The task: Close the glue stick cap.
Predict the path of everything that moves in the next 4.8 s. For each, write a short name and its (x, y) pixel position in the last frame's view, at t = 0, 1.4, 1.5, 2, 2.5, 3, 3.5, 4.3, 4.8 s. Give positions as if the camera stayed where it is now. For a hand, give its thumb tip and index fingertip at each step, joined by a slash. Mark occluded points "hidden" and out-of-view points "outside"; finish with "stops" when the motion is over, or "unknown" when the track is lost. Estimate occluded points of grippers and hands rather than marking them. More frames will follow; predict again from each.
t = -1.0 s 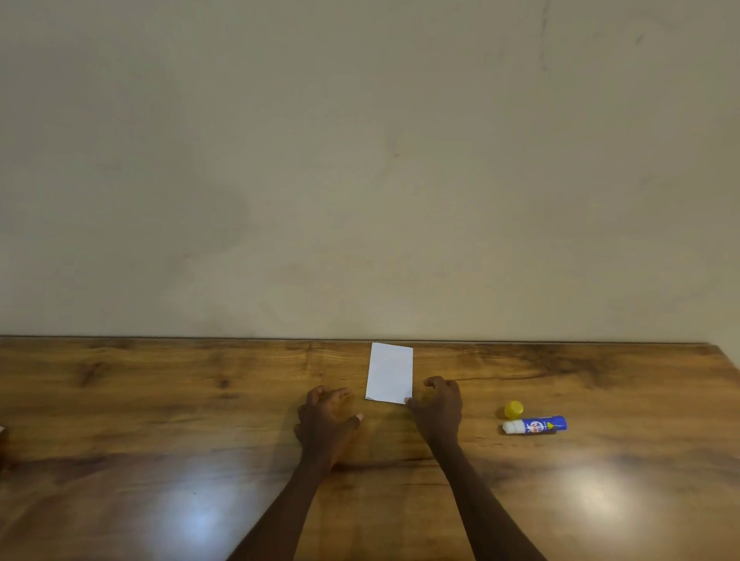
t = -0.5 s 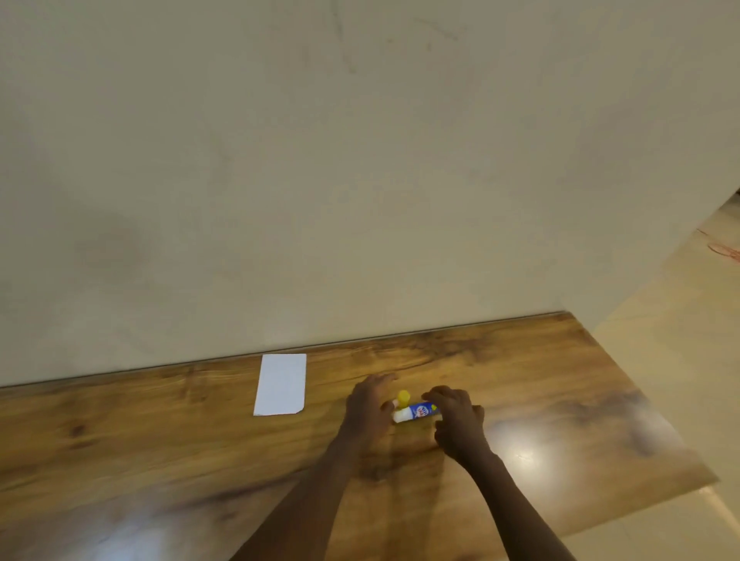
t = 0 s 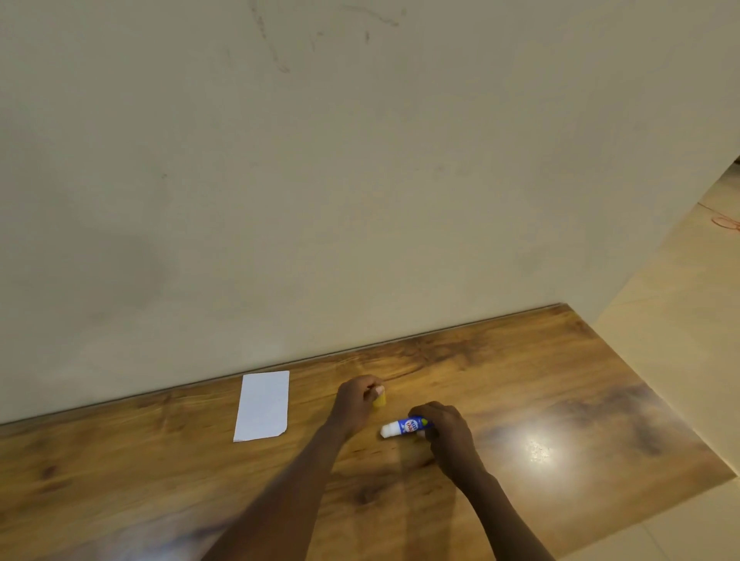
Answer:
blue glue stick: (408, 426) outside outside outside outside outside outside outside outside
yellow glue stick cap: (379, 399) outside outside outside outside outside outside outside hidden
left hand: (374, 383)/(380, 386) outside outside outside outside outside outside outside outside
right hand: (425, 431)/(409, 415) outside outside outside outside outside outside outside outside

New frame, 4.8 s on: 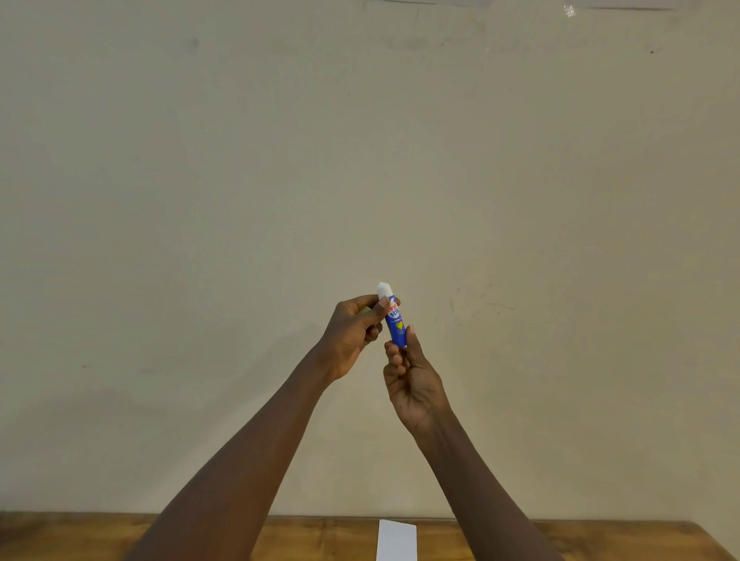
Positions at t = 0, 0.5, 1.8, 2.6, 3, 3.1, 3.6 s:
blue glue stick: (393, 317) (394, 319) (400, 316) (397, 321) (398, 320) (396, 320) (398, 332)
yellow glue stick cap: (367, 310) (367, 311) (371, 309) (376, 292) (387, 294) (385, 295) (393, 304)
left hand: (388, 298)/(401, 304) (389, 300)/(401, 305) (394, 296)/(405, 302) (370, 288)/(377, 275) (382, 286)/(391, 271) (382, 286)/(392, 273) (394, 297)/(408, 284)
right hand: (405, 329)/(387, 336) (405, 334)/(391, 338) (417, 325)/(389, 334) (410, 337)/(407, 332) (406, 340)/(407, 334) (405, 341)/(406, 336) (400, 348)/(398, 345)

